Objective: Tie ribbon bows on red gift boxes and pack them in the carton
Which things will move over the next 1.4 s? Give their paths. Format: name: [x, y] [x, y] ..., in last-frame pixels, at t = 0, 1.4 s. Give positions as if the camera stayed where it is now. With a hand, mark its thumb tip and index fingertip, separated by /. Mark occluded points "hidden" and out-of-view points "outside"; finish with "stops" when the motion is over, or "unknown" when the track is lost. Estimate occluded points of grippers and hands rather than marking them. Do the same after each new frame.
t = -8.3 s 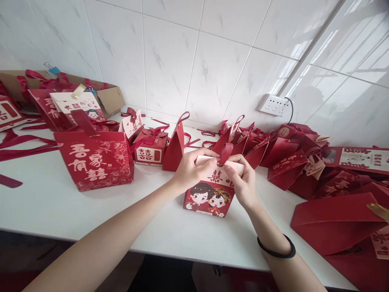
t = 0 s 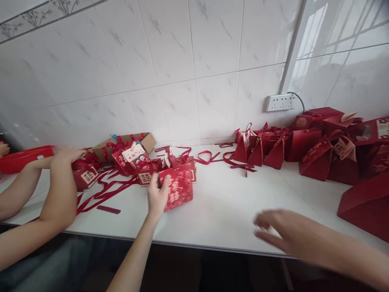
red floral gift box with gold characters: [177, 187] [227, 186]
left hand: [170, 176]/[167, 179] [226, 170]/[225, 169]
right hand: [248, 217]/[249, 217] [233, 171]/[232, 170]

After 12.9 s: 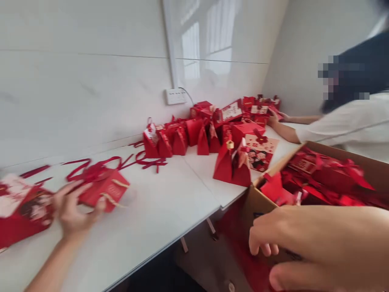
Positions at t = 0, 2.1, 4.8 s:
right hand: [269, 271]/[262, 267] [133, 173]/[129, 171] unknown

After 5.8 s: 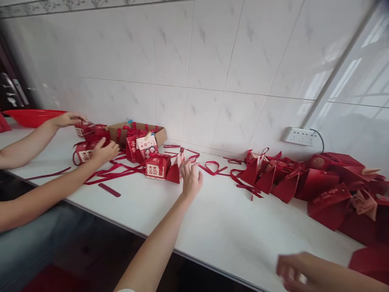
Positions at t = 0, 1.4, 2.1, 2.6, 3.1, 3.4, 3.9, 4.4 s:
small red gift box with cartoon couple: [176, 168] [227, 194] [229, 197] [233, 204] [232, 205] [233, 204] [233, 204] [237, 207]
left hand: [198, 171]/[199, 165] [235, 173]/[233, 170] [237, 172]/[230, 176] [243, 180]/[240, 184] [243, 180]/[239, 182] [241, 183]/[239, 180] [239, 184]/[235, 186] [242, 188]/[241, 189]

